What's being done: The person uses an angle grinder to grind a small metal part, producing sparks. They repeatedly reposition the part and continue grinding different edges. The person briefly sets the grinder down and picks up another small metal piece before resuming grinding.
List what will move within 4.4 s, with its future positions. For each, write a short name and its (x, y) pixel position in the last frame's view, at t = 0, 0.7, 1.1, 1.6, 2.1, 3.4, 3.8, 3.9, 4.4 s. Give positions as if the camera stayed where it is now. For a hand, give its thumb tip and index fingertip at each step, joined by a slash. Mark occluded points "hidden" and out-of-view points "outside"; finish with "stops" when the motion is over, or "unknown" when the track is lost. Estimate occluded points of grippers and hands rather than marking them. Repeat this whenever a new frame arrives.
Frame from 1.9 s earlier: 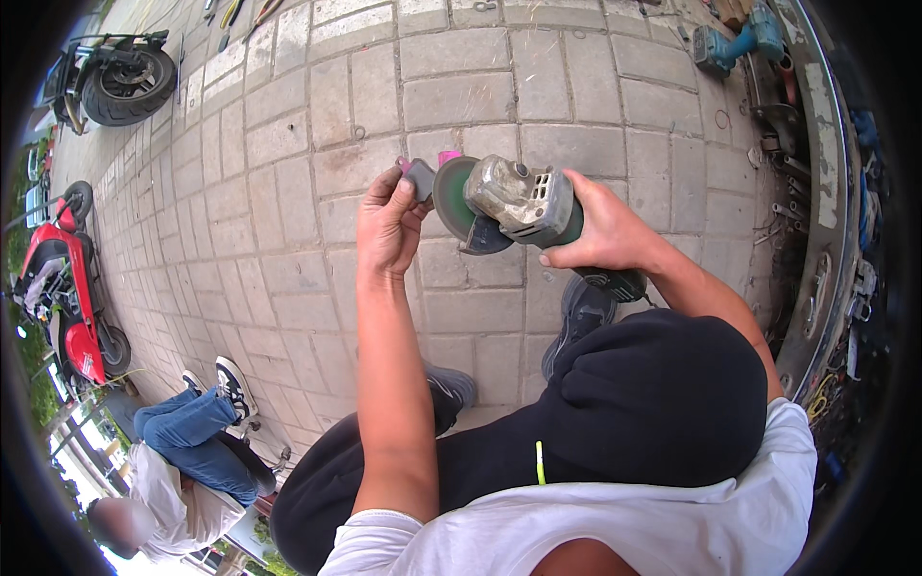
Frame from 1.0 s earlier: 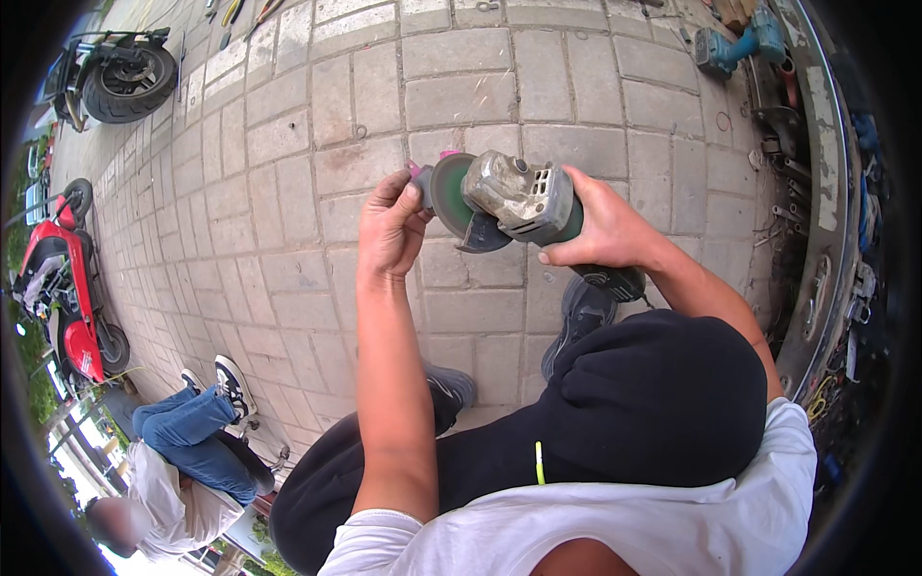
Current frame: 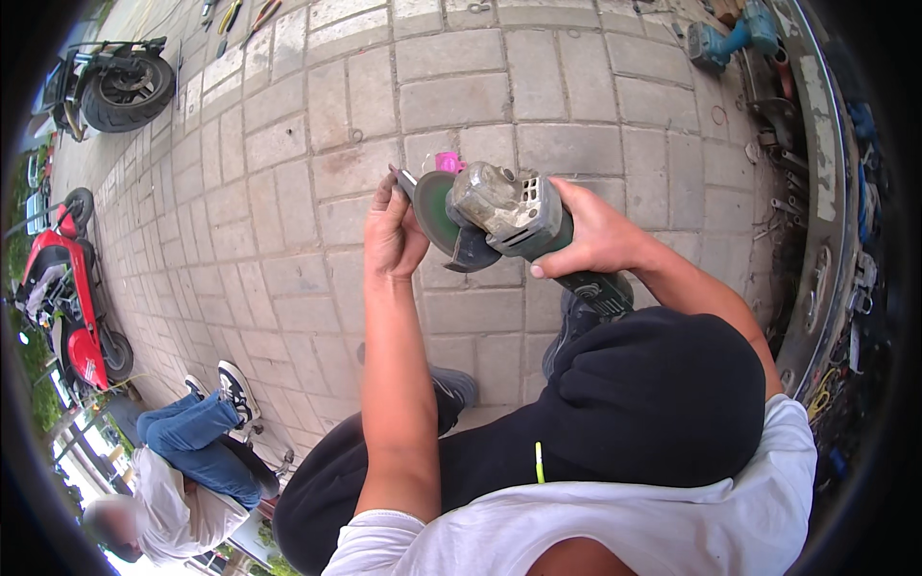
green angle grinder: (521, 220) (524, 224) (521, 216) (519, 217) (529, 213) (585, 179) stops
pink-backed brake pad: (406, 183) (408, 186) (402, 184) (402, 183) (405, 186) (384, 166) (378, 162) (377, 163) (408, 176)
left hand: (395, 191)/(396, 172) (396, 194)/(397, 173) (397, 192)/(399, 172) (393, 189)/(402, 171) (392, 190)/(392, 171) (381, 176)/(385, 168) (377, 172)/(381, 165) (378, 172)/(380, 165) (407, 184)/(394, 166)
right hand: (538, 268)/(523, 193) (545, 277)/(524, 199) (539, 267)/(518, 193) (540, 272)/(516, 193) (544, 262)/(528, 189) (583, 217)/(587, 163) (578, 220)/(584, 163) stops

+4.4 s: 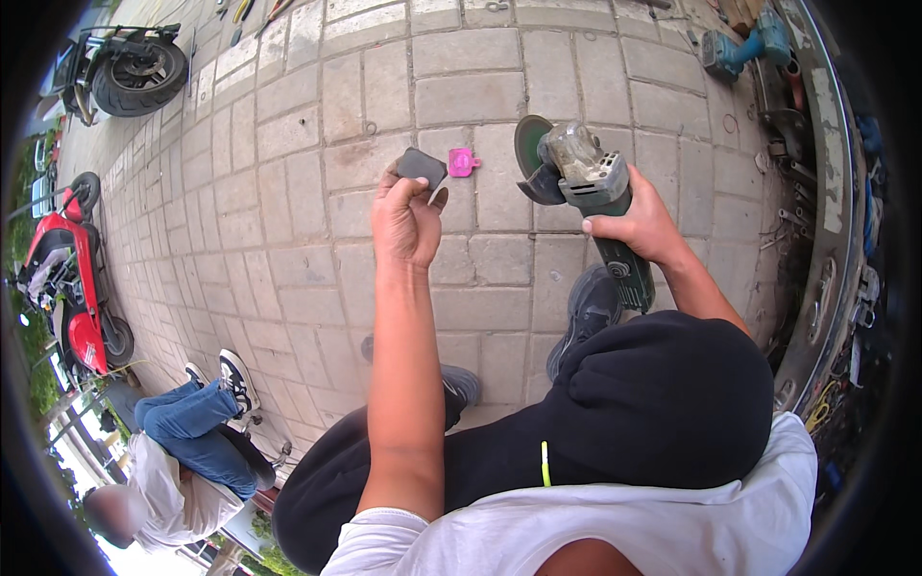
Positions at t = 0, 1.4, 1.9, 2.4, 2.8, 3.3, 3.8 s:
green angle grinder: (592, 183) (550, 211) (541, 210) (540, 210) (553, 205) (661, 189) (654, 185)
pink-backed brake pad: (422, 170) (436, 184) (429, 183) (430, 184) (437, 171) (541, 121) (543, 104)
left hand: (421, 178)/(408, 159) (429, 188)/(429, 170) (431, 188)/(428, 168) (429, 189)/(425, 167) (439, 173)/(437, 159) (446, 193)/(436, 195) (472, 174)/(452, 161)
right hand: (588, 224)/(596, 166) (564, 250)/(545, 193) (556, 251)/(535, 194) (553, 252)/(531, 191) (566, 244)/(550, 187) (655, 209)/(647, 176) (650, 208)/(648, 178)

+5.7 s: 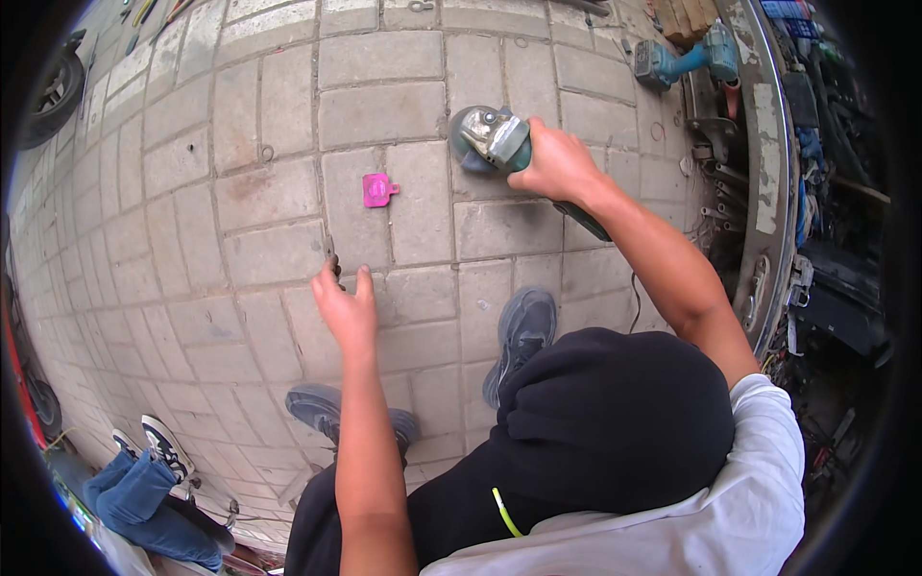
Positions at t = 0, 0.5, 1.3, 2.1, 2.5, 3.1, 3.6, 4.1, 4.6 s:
green angle grinder: (511, 148) (509, 154) (511, 147) (516, 161) (565, 189) (584, 208) (563, 206) stops
pink-backed brake pad: (377, 190) (377, 190) (377, 190) (377, 190) (377, 190) (381, 198) (372, 218) (354, 205) (363, 223)
left hand: (362, 270)/(333, 258) (364, 271)/(336, 258) (369, 268)/(339, 254) (369, 266)/(340, 253) (392, 203)/(348, 197) (359, 206)/(364, 194) (337, 231)/(351, 211) (323, 224)/(338, 212) (333, 225)/(343, 206)
right hand: (522, 177)/(536, 139) (521, 182)/(536, 145) (518, 177)/(537, 142) (527, 193)/(539, 153) (559, 219)/(577, 180) (572, 237)/(588, 201) (555, 239)/(570, 196) stops

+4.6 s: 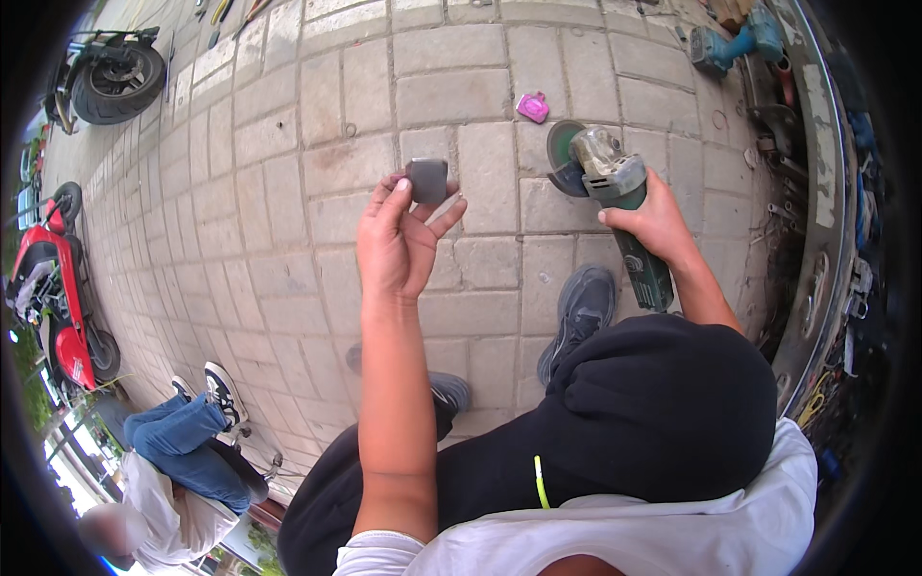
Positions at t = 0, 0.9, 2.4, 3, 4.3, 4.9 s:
green angle grinder: (615, 181) (527, 228) hidden (524, 234) stops
pink-backed brake pad: (426, 181) (407, 183) (419, 183) stops
right hand: (606, 212)/(620, 173) (544, 274)/(542, 202) unknown

